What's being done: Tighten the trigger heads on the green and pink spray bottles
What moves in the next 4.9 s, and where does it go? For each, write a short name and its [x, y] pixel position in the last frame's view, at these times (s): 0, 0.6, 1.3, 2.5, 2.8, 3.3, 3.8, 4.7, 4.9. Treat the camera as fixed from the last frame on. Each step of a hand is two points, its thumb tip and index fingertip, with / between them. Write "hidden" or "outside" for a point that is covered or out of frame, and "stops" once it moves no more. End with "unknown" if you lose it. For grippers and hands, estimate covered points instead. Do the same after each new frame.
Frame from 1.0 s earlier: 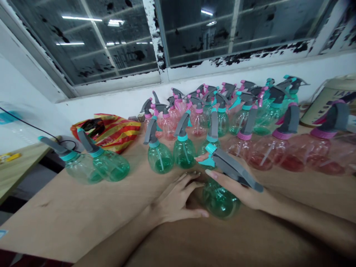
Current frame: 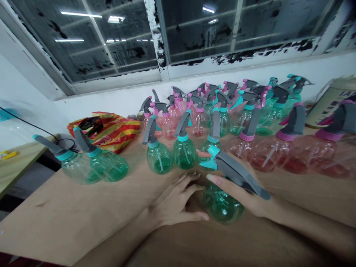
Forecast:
green spray bottle: [224, 193] [223, 194] hidden [226, 195] [223, 195] [204, 199] [146, 201] [134, 160] [132, 161]
left hand: [208, 226]/[205, 187] [209, 227]/[206, 188] [208, 226]/[206, 189] [213, 232]/[208, 182] [220, 237]/[212, 182] [203, 235]/[196, 183] [140, 226]/[137, 186] [126, 224]/[128, 203] [128, 223]/[129, 202]

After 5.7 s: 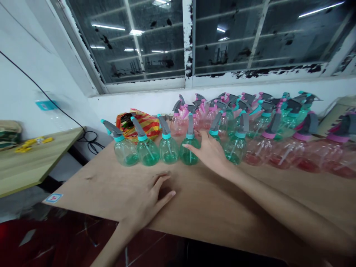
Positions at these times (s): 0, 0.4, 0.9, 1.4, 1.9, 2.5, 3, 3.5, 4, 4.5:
green spray bottle: [190, 145] [191, 148] [219, 180] [265, 182] [265, 173] [259, 165] stops
left hand: [172, 192]/[171, 178] [178, 184]/[176, 170] [226, 206]/[209, 168] [273, 217]/[248, 167] [244, 208]/[234, 169] [238, 201]/[232, 173] [237, 200]/[232, 175] [236, 200]/[232, 175] [236, 197]/[232, 177] [235, 194]/[233, 176]
right hand: [186, 144]/[197, 134] [185, 147]/[196, 142] [225, 186]/[223, 173] [258, 167]/[246, 149] [252, 154]/[241, 145] [247, 149]/[239, 145] [249, 149]/[249, 154] [248, 153]/[240, 145] [248, 154]/[240, 144] [248, 153]/[245, 151]

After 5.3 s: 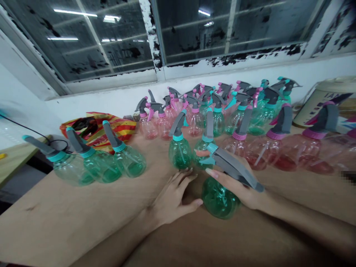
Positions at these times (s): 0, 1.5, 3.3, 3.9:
right hand: [209, 173]/[200, 157] [210, 172]/[206, 158] [210, 173]/[203, 163] [209, 170]/[206, 168]

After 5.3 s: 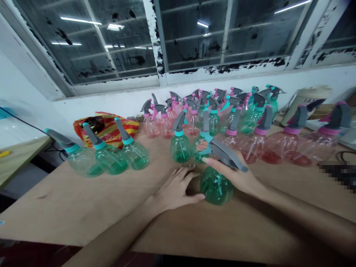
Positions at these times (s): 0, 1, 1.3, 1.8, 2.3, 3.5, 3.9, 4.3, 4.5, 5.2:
green spray bottle: [217, 179] [199, 190] [181, 189] [157, 166] [159, 154] [157, 148] stops
green spray bottle: [180, 143] [180, 143] [180, 143] [180, 143] [180, 143] [180, 143] [181, 150] [195, 183] [210, 192] [230, 185]
left hand: [205, 200]/[200, 174] [198, 216]/[192, 175] [187, 216]/[178, 175] [160, 180]/[153, 161] [152, 183]/[149, 170] [169, 193]/[167, 182] [171, 194]/[170, 186] [195, 206]/[183, 171] [217, 218]/[201, 178] [235, 215]/[218, 171]
right hand: [205, 162]/[200, 149] [183, 168]/[179, 162] [160, 174]/[160, 162] [149, 163]/[155, 154] [154, 151]/[160, 145] [173, 143]/[185, 133] [177, 153]/[184, 143] [201, 195]/[187, 171] [223, 206]/[203, 181] [218, 162]/[212, 152]

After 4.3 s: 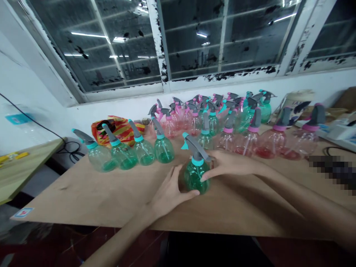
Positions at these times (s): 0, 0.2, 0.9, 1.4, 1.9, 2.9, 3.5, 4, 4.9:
green spray bottle: [196, 171] [210, 176] [227, 168] [214, 154] [210, 151] [210, 149] stops
left hand: [198, 192]/[186, 164] [216, 200]/[202, 170] [231, 198]/[217, 164] [209, 196]/[205, 169] [210, 193]/[204, 168] [211, 194]/[205, 166] [211, 193]/[204, 169] stops
right hand: [202, 179]/[190, 162] [219, 186]/[203, 169] [215, 152]/[210, 145] [205, 149]/[202, 147] [203, 149]/[197, 143] [203, 149]/[201, 151] [204, 149]/[197, 142] stops

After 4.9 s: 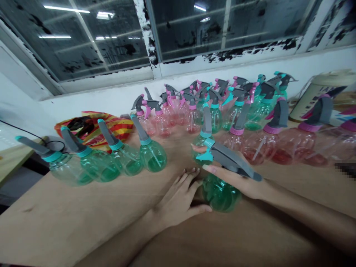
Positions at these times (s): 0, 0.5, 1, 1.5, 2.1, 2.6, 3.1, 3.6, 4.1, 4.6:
green spray bottle: [221, 184] [221, 184] [222, 185] [223, 186] [222, 186] [222, 186] [221, 188] [222, 187] [211, 187] [179, 155]
left hand: [213, 214]/[203, 180] [213, 214]/[203, 180] [213, 214]/[203, 181] [213, 213]/[203, 180] [213, 214]/[203, 180] [214, 214]/[204, 179] [213, 211]/[204, 178] [211, 208]/[204, 177] [197, 219]/[192, 188] [172, 227]/[173, 196]
right hand: [205, 169]/[195, 152] [205, 169]/[194, 149] [207, 168]/[198, 161] [206, 168]/[197, 156] [207, 170]/[196, 152] [207, 169]/[204, 167] [206, 170]/[197, 153] [218, 175]/[217, 147] [214, 182]/[217, 169] [176, 150]/[183, 144]

